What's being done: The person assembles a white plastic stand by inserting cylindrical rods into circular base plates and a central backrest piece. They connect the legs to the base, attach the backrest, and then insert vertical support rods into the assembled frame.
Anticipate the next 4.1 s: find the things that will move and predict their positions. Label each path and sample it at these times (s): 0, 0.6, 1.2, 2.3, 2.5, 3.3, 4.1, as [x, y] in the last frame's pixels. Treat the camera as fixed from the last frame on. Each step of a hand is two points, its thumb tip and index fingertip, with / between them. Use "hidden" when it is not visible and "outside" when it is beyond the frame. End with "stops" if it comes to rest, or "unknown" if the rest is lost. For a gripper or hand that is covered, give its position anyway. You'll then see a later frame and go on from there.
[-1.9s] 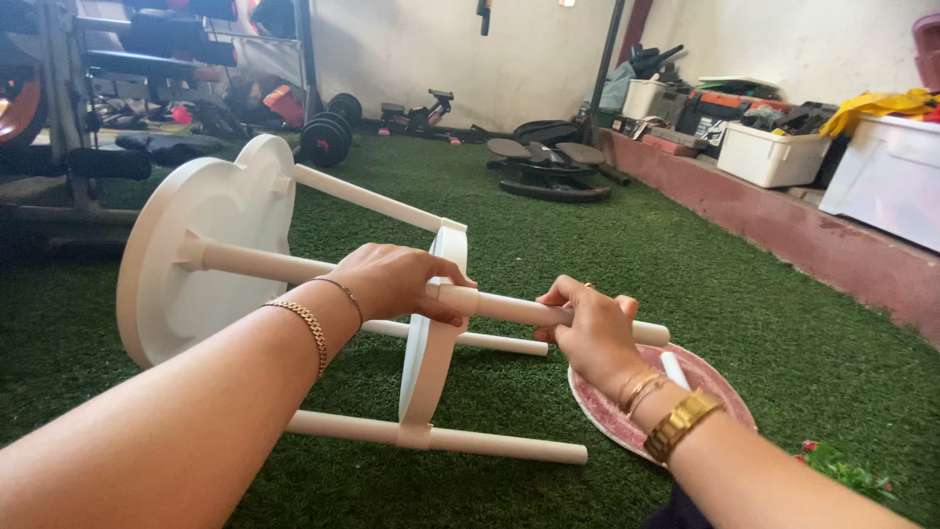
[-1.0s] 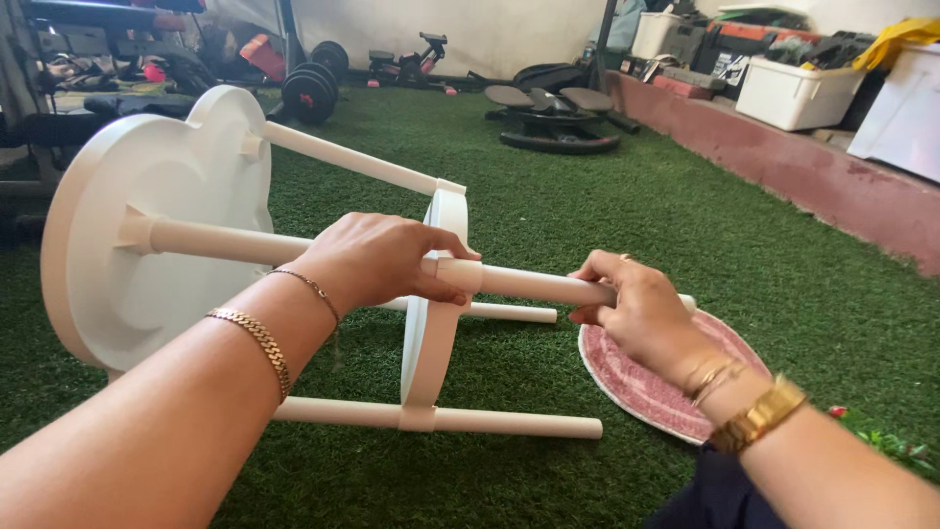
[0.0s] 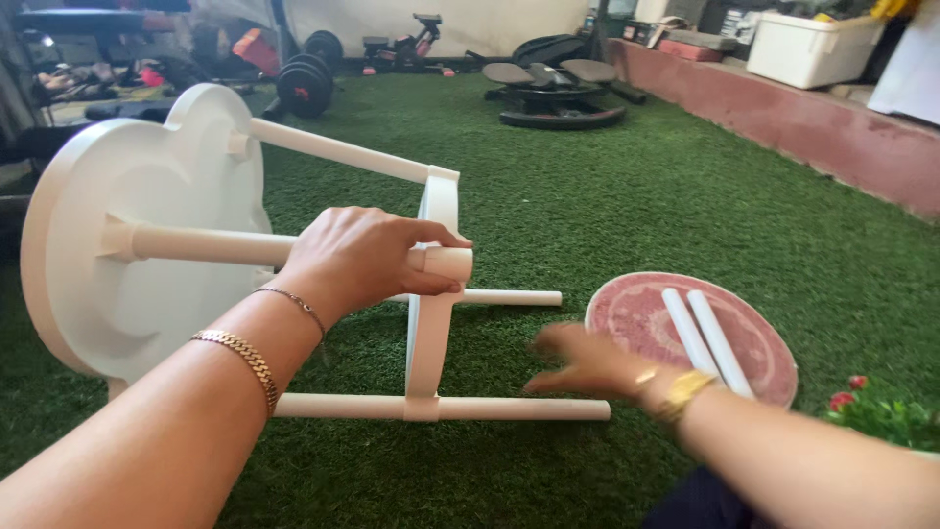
white plastic stand with cloud-shaped top and round shelf: [267, 257] [255, 239] [282, 250] [304, 252] [295, 251] [298, 255] [298, 247]
white plastic rod: [524, 408] [527, 351] [548, 309] [590, 298] [576, 296] [617, 290] [677, 385]
white plastic rod: [511, 297] [487, 314] [511, 433] [519, 430] [511, 430] [511, 431] [509, 422]
white plastic rod: [389, 297] [311, 306] [345, 388] stops
white plastic rod: [341, 151] [321, 162] hidden hidden hidden hidden hidden
left hand: [457, 289]/[460, 247] [407, 359]/[374, 286] [449, 304]/[389, 305] [471, 269]/[419, 279] [466, 267]/[411, 280] [472, 269]/[414, 281] [470, 270]/[421, 278]
right hand: [532, 389]/[538, 348] [458, 371]/[461, 363] [482, 325]/[507, 331] [502, 306]/[524, 285] [545, 298]/[544, 285] [608, 308]/[618, 295] [643, 349]/[664, 324]

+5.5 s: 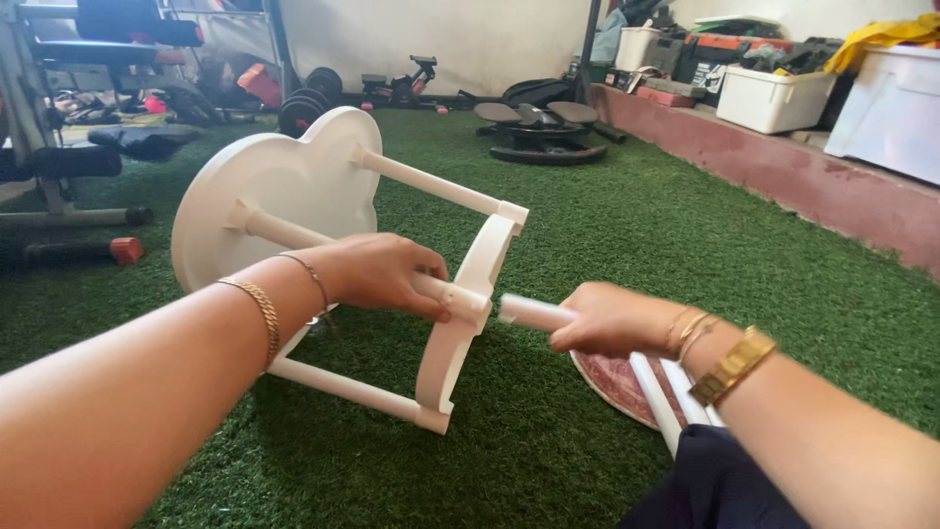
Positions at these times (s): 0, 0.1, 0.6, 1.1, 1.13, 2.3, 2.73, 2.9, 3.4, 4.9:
white plastic stand with cloud-shaped top and round shelf: [352, 264] [357, 263] [356, 262] [349, 253] [349, 253] [359, 305] [386, 314] [393, 307] [367, 323] [409, 263]
white plastic rod: [573, 320] [613, 308] [625, 334] [621, 395] stops
white plastic rod: [345, 260] [349, 257] [356, 257] [372, 255] [372, 255] [387, 248] [419, 218] [427, 204] [394, 228] [428, 272]
white plastic rod: [345, 388] [352, 386] [356, 385] [346, 372] [346, 372] [360, 433] [395, 440] [427, 425] [356, 472] [436, 392]
left hand: [448, 323]/[437, 292] [446, 316]/[437, 285] [455, 317]/[440, 289] [338, 251]/[317, 191] [315, 230]/[285, 171] [314, 236]/[251, 195] [281, 174]/[258, 157] [255, 138]/[239, 139] [238, 163]/[246, 152] [502, 321]/[490, 272]
right hand: [559, 348]/[576, 353] [587, 330]/[602, 334] [613, 307]/[615, 300] [588, 273]/[599, 276] [579, 259]/[590, 261] [317, 251]/[354, 258] [329, 214]/[357, 213] [338, 209]/[367, 203] [392, 257]/[404, 241] [540, 307]/[547, 285]

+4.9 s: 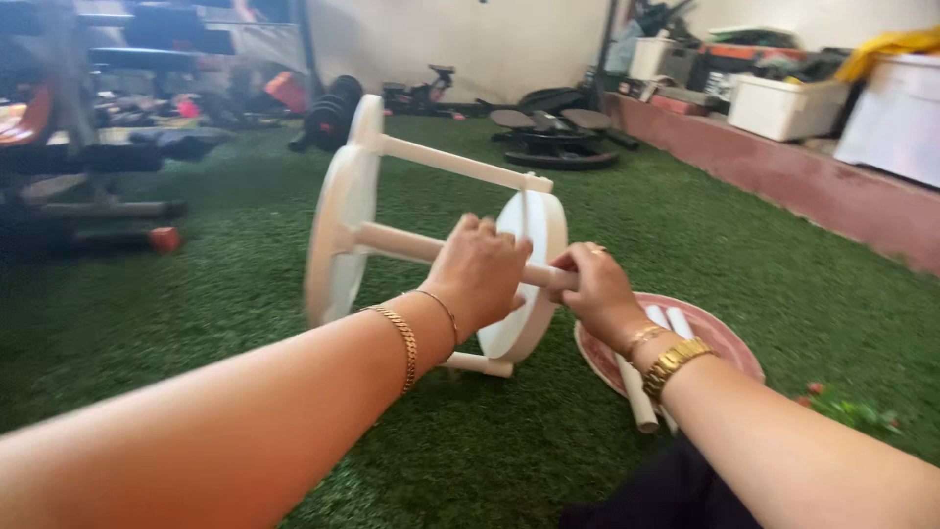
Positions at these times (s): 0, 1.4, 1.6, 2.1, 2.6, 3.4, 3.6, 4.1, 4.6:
white plastic stand with cloud-shaped top and round shelf: [429, 250] [423, 281] [423, 279] [419, 277] [412, 275] [414, 288] stops
white plastic rod: [448, 257] [452, 266] [451, 264] [436, 258] [434, 242] [440, 259] [436, 268] [439, 254] [442, 256]
white plastic rod: [458, 360] [419, 383] stops
left hand: [516, 300]/[506, 256] [555, 286]/[518, 296] [562, 294]/[520, 288] [548, 301]/[512, 282] [517, 280]/[511, 274] [526, 302]/[502, 284] [522, 306]/[510, 292] [516, 288]/[504, 274] [538, 297]/[516, 292]

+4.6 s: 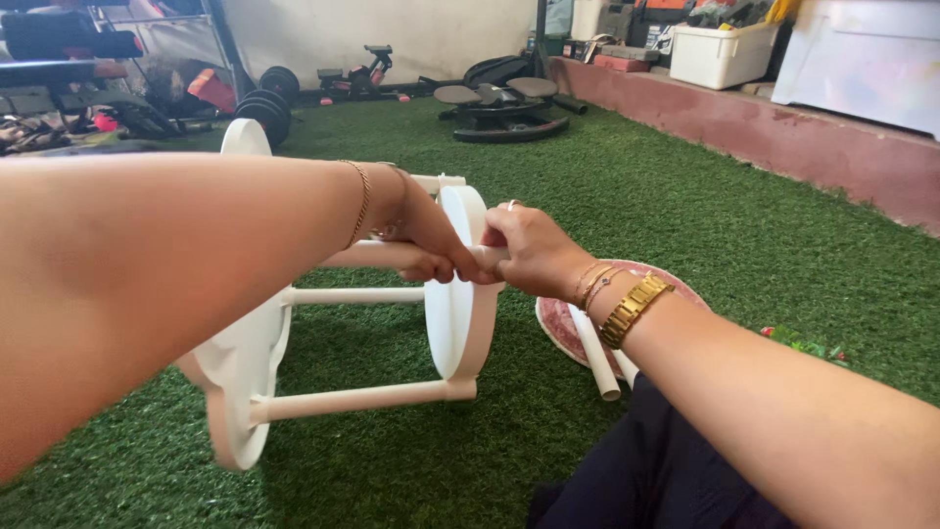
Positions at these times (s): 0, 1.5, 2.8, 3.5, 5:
white plastic stand with cloud-shaped top and round shelf: [342, 297] [337, 287] [346, 293] [347, 286] [372, 296]
white plastic rod: [370, 256] [341, 255] [573, 286] [660, 321] hidden
white plastic rod: [355, 400] [355, 400] [355, 400] [355, 400] [356, 250]
left hand: [478, 287]/[456, 283] [480, 285]/[452, 253] [202, 156]/[167, 85] [185, 315]/[127, 295] [254, 241]/[237, 236]
right hand: [491, 266]/[491, 245] [481, 280]/[489, 247] [577, 301]/[591, 307] [601, 337]/[637, 317] [312, 277]/[356, 279]

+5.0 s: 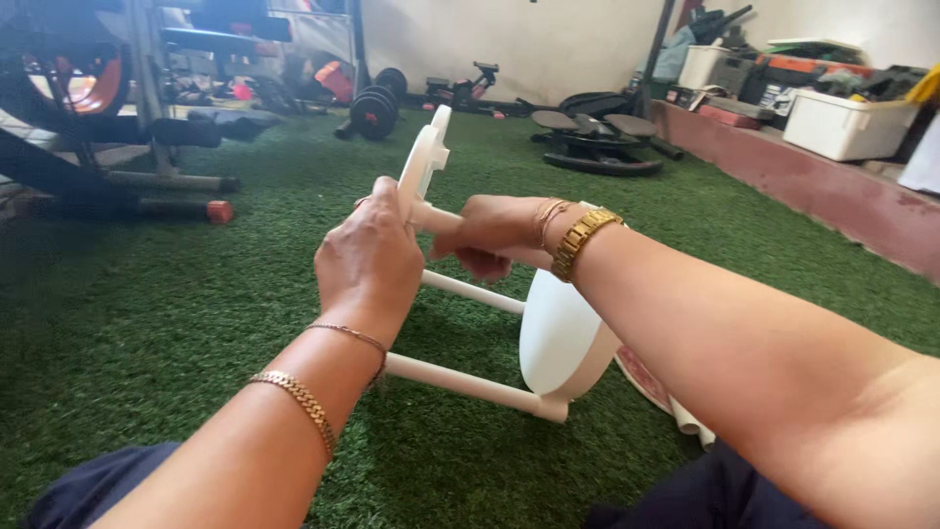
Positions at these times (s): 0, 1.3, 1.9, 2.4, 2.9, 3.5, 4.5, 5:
white plastic stand with cloud-shaped top and round shelf: [477, 287] [481, 281] [460, 278] [459, 276] [464, 281] [466, 282] [470, 281] [492, 271]
white plastic rod: [492, 240] [498, 207] [479, 235] [474, 265] [506, 271] [493, 276] [493, 306] [732, 255]
left hand: [405, 213]/[390, 206] [423, 184]/[384, 161] [366, 171]/[337, 161] [573, 332]/[561, 292] [574, 322]/[545, 312] [574, 301]/[546, 299] [551, 211]/[551, 257] [542, 220]/[504, 201]
right hand: [435, 256]/[468, 268] [416, 204]/[440, 212] [532, 283]/[537, 254] [574, 334]/[598, 245] [586, 339]/[587, 251] [587, 335]/[577, 247] [614, 321]/[646, 227] [726, 328]/[733, 333]

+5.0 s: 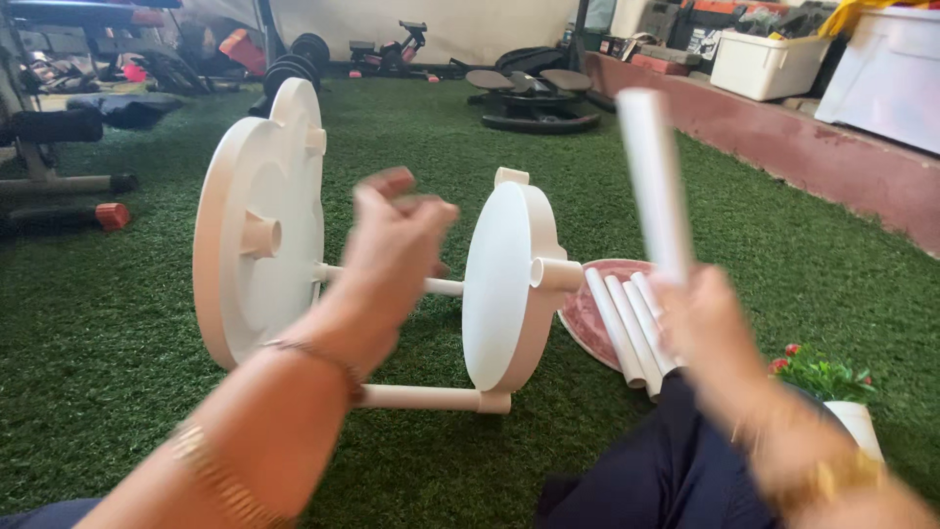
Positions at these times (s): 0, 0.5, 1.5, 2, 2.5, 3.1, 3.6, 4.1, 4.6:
white plastic stand with cloud-shaped top and round shelf: [385, 264] [385, 264] [382, 283] [380, 281] [384, 294] [385, 296] [375, 283] [405, 266] [403, 251]
white plastic rod: [661, 213] [701, 306] [670, 360] stops
left hand: [451, 201]/[412, 183] [113, 165]/[47, 103] [273, 275]/[195, 235] [273, 293]/[249, 286] [270, 300]/[255, 308] [277, 305]/[263, 308] [274, 333]/[266, 319] [311, 218]/[298, 213] [298, 274]/[270, 245]
right hand: [661, 287]/[670, 291] [703, 330]/[720, 335] [673, 195]/[671, 291] [703, 94]/[654, 218] [643, 126]/[591, 234] [642, 180]/[577, 276] [582, 236]/[538, 327] [377, 364]/[407, 355] [351, 311]/[384, 319]

